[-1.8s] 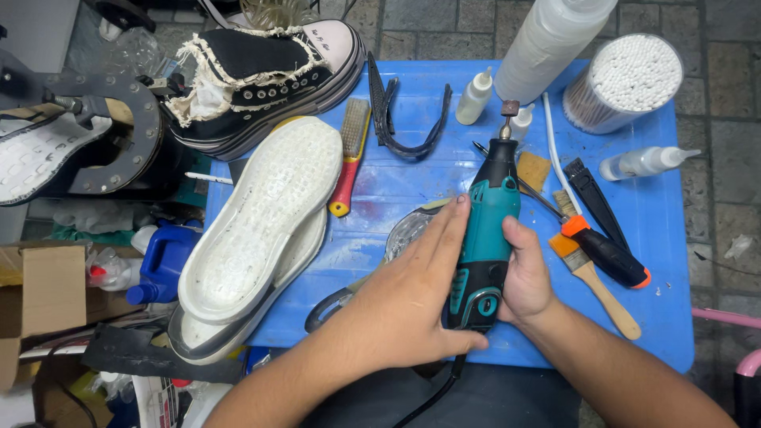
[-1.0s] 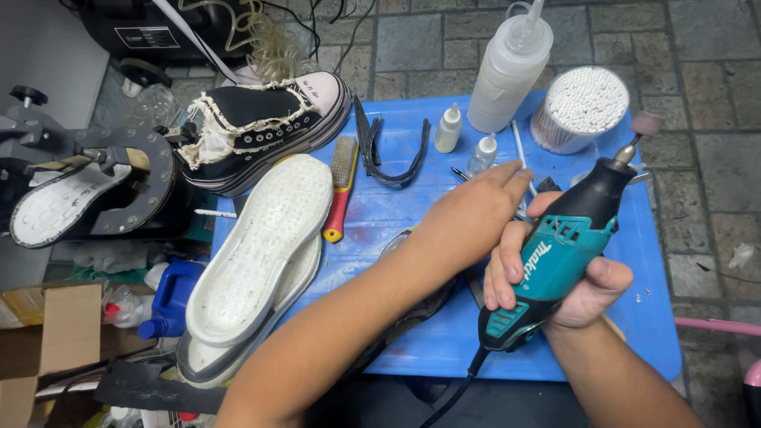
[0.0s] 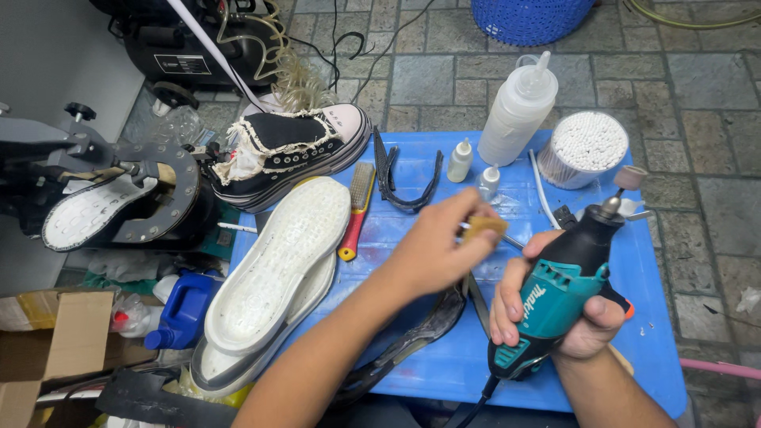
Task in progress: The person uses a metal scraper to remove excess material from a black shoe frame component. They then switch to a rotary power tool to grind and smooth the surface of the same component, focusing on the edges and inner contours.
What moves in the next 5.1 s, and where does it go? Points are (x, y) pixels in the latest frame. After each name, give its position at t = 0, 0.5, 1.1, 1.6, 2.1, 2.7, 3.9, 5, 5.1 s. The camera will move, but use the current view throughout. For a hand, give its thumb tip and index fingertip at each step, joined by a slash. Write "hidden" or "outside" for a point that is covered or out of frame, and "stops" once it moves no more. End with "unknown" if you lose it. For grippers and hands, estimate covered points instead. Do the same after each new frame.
teal rotary power tool: (556, 291) (461, 287) (449, 291) (448, 291) (447, 293) (445, 291) (471, 265) (446, 295) (445, 296)
small tan rubber block: (485, 226) (405, 197) (398, 196) (399, 198) (397, 198) (400, 200) (402, 234) (362, 209) (363, 211)
left hand: (486, 237)/(481, 224) (371, 175)/(423, 174) (368, 179)/(414, 170) (368, 180)/(416, 171) (369, 182)/(413, 169) (370, 184)/(414, 172) (429, 241)/(431, 236) (385, 198)/(412, 193) (387, 198)/(417, 199)
right hand: (606, 306)/(530, 251) (451, 279)/(441, 236) (435, 283)/(429, 242) (431, 283)/(429, 241) (430, 287)/(426, 244) (428, 286)/(425, 242) (470, 253)/(463, 216) (444, 289)/(423, 248) (444, 288)/(421, 249)

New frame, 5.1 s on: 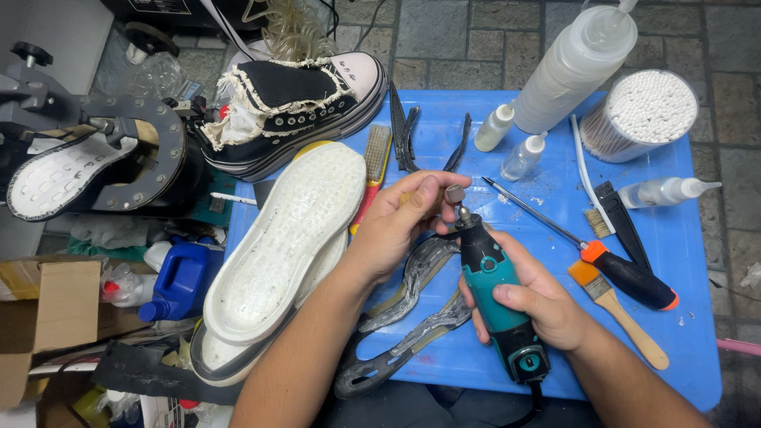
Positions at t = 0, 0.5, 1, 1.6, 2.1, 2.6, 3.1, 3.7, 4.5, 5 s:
teal rotary power tool: (497, 294) (496, 294) (496, 293) (497, 295) (503, 299) (512, 296) (515, 298) (514, 294) (575, 286) (570, 303)
small tan rubber block: (409, 199) (414, 201) (413, 201) (411, 202) (418, 206) (409, 238) outside (252, 399) stops
black shoe sole frame: (414, 309) (414, 309) (414, 309) (414, 309) (414, 309) (414, 309) (414, 309) (414, 309) (456, 294) (441, 294)
left hand: (434, 182)/(464, 183) (432, 181)/(465, 184) (438, 191)/(464, 185) (447, 202)/(456, 194) (458, 212)/(461, 190) (419, 255)/(441, 233) outside/(159, 424) outside (488, 319)/(461, 265) (455, 269)/(452, 236)
right hand: (500, 287)/(464, 238) (498, 287)/(463, 237) (498, 285)/(463, 235) (497, 291)/(462, 239) (510, 286)/(458, 249) (520, 274)/(474, 236) (534, 280)/(475, 238) (534, 271)/(495, 221) (593, 281)/(572, 219) (565, 303)/(550, 241)

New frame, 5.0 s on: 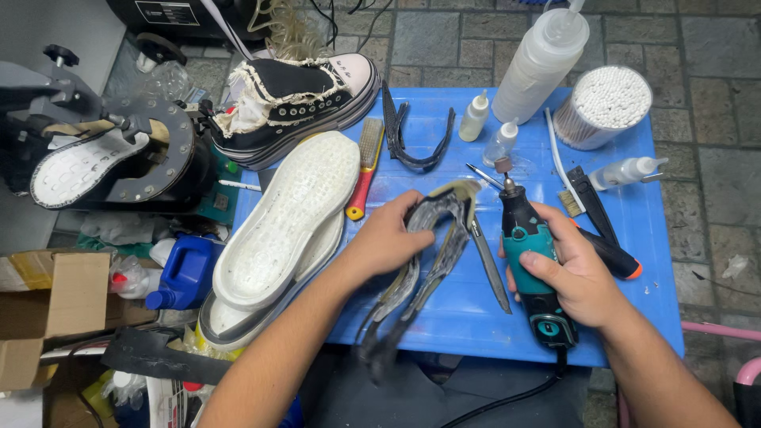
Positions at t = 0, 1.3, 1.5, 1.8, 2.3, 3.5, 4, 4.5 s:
teal rotary power tool: (531, 262) (501, 252) (498, 251) (496, 249) (485, 253) stops
black shoe sole frame: (422, 267) (421, 266) (420, 265) (420, 264) (436, 261) stops
left hand: (432, 237)/(430, 210) (411, 201)/(428, 197) (407, 198)/(422, 190) stops
right hand: (526, 259)/(516, 208) (479, 268)/(478, 205) (477, 268)/(480, 205) (473, 265)/(479, 202) (464, 263)/(467, 199) (458, 265)/(463, 202) (461, 252)/(471, 191) (465, 263)/(471, 201)

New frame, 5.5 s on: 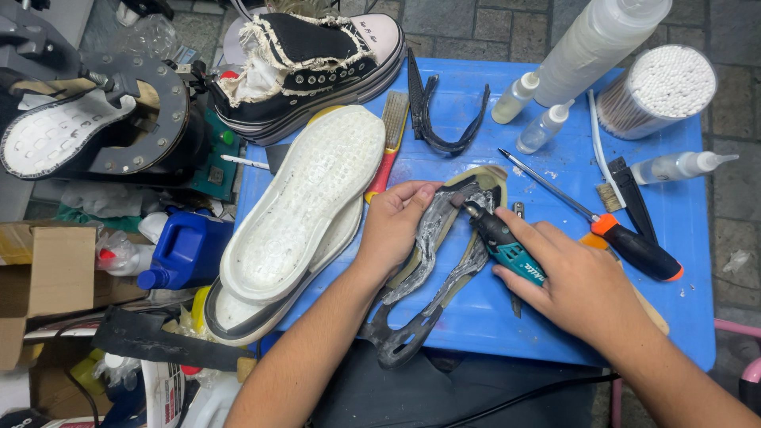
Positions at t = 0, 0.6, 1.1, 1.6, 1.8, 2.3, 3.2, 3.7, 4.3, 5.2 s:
teal rotary power tool: (520, 260) (513, 279) (547, 282) (529, 267) (537, 262) (545, 267) (529, 263) (517, 272) (512, 279) (510, 286)
black shoe sole frame: (439, 262) (436, 262) (438, 249) (438, 269) (439, 270) (427, 242) (438, 261) stops
flat metal scraper knife: (517, 259) (517, 259) (544, 233) (562, 232) (559, 232) (549, 221) (533, 216) stops
left hand: (431, 189)/(446, 188) (431, 189)/(445, 188) (423, 178)/(438, 174) (432, 188)/(446, 188) (439, 198)/(447, 191) (407, 181)/(420, 176) (437, 196)/(447, 197) stops
right hand: (494, 273)/(495, 204) (489, 292)/(484, 221) (520, 304)/(517, 233) (502, 283)/(506, 211) (507, 277)/(510, 207) (516, 285)/(512, 219) (508, 280)/(513, 212) (490, 285)/(488, 216) (486, 294)/(479, 227) (487, 304)/(471, 237)

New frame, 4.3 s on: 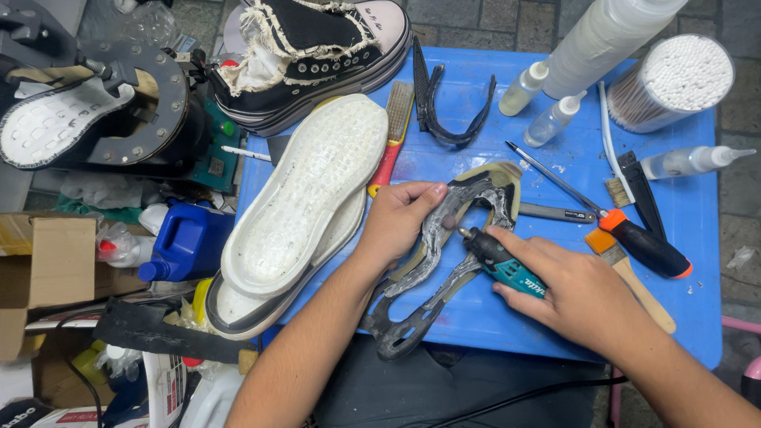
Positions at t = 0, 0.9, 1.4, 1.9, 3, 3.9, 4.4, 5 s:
teal rotary power tool: (520, 277) (518, 284) (517, 285) (519, 295) (519, 295) (523, 293) (517, 289) (512, 291)
black shoe sole frame: (441, 257) (440, 258) (438, 259) (439, 258) (439, 259) (434, 249) (434, 242) (434, 241)
left hand: (442, 190)/(455, 196) (443, 191)/(454, 195) (442, 191)/(452, 196) (440, 189)/(452, 198) (440, 188)/(452, 197) (444, 193)/(442, 174) (437, 183)/(434, 181) (436, 178)/(440, 185)
right hand: (493, 292)/(486, 222) (494, 302)/(478, 233) (493, 304)/(475, 235) (498, 314)/(472, 244) (499, 316)/(472, 247) (500, 312)/(479, 242) (493, 307)/(474, 240) (490, 310)/(469, 245)

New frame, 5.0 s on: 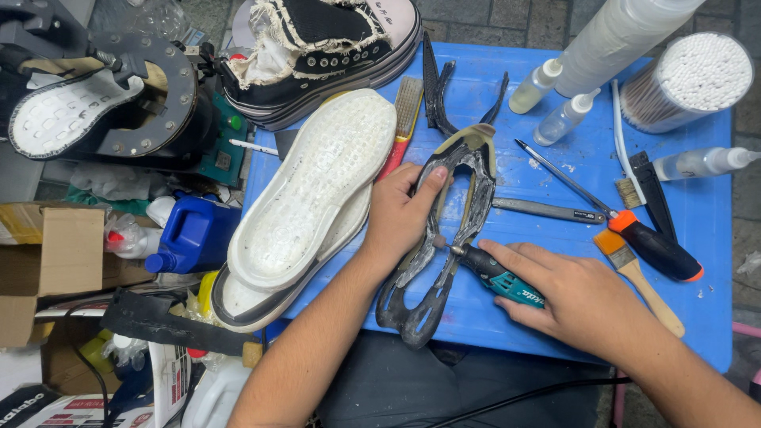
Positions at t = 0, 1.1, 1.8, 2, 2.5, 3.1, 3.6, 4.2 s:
teal rotary power tool: (518, 288) (513, 286) (512, 285) (506, 292) (504, 293) (506, 292) (531, 288) (541, 277)
black shoe sole frame: (440, 235) (437, 233) (437, 233) (437, 232) (437, 231) (439, 228) (443, 218) (448, 206)
left hand: (443, 170)/(448, 178) (436, 167)/(443, 187) (434, 166)/(441, 186) (435, 165)/(438, 183) (436, 164)/(437, 181) (431, 161)/(439, 179) (442, 187)/(437, 154) (446, 176)/(451, 158)
right hand: (496, 306)/(476, 240) (492, 304)/(473, 240) (493, 304)/(474, 238) (487, 309)/(465, 244) (486, 310)/(464, 244) (494, 309)/(468, 245) (509, 305)/(493, 236) (528, 295)/(504, 230)

